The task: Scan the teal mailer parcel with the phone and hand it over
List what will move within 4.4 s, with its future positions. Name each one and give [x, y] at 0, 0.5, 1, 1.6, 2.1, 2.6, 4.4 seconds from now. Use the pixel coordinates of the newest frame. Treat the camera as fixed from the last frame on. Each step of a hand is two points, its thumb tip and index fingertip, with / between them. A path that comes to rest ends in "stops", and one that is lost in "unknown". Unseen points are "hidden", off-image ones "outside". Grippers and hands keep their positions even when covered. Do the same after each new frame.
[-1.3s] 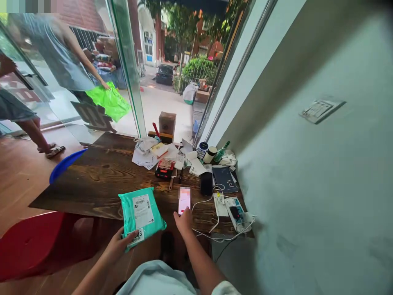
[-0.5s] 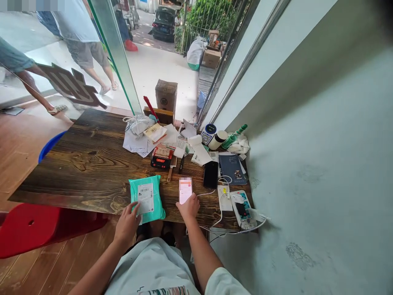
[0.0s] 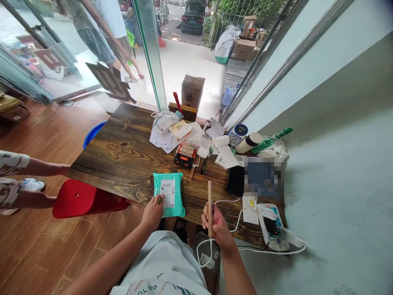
smartphone: [201, 196] [194, 202] [192, 204] [189, 206] [187, 210] [199, 215] [184, 217]
left hand: [158, 206]/[163, 198] [160, 205]/[165, 194] [161, 205]/[165, 195] [174, 193]/[179, 191] [176, 195]/[183, 197] [193, 213]/[199, 201] [188, 196]/[187, 195]

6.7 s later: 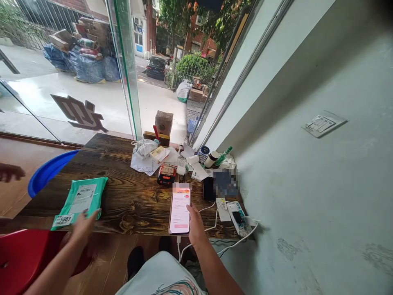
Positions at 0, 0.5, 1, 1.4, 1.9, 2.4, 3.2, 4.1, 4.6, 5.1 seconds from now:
teal mailer parcel: [81, 202] [79, 209] [79, 209] hidden hidden hidden hidden hidden hidden hidden
smartphone: [180, 210] [173, 212] [174, 217] stops
left hand: [101, 210]/[87, 216] [166, 209]/[173, 204] unknown
right hand: [187, 205]/[185, 202] [183, 205]/[178, 204] [184, 203]/[175, 208] [178, 208]/[173, 206] [179, 207]/[174, 210] [181, 218]/[173, 210] [174, 231]/[172, 210] [180, 221]/[173, 210] [173, 239]/[172, 211] [188, 219]/[187, 193]

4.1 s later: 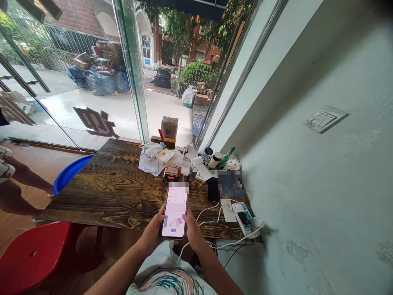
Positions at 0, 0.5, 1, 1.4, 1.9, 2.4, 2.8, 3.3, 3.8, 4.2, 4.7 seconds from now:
left hand: [168, 216]/[171, 201] [167, 217]/[171, 200] [165, 218]/[170, 200] [167, 219]/[171, 202] [167, 221]/[173, 200] [170, 223]/[174, 203] [166, 226]/[167, 200] [165, 232]/[166, 199] [165, 231]/[166, 200] [165, 234]/[164, 200] [166, 236]/[166, 202]
right hand: [181, 215]/[175, 206] [175, 230]/[174, 206] [187, 210]/[188, 189] [178, 209]/[174, 188] [178, 208]/[178, 186] [181, 190]/[184, 187] [181, 206]/[174, 198] [179, 222]/[175, 203] [174, 215]/[174, 204] [176, 220]/[175, 203] [185, 196]/[179, 200]

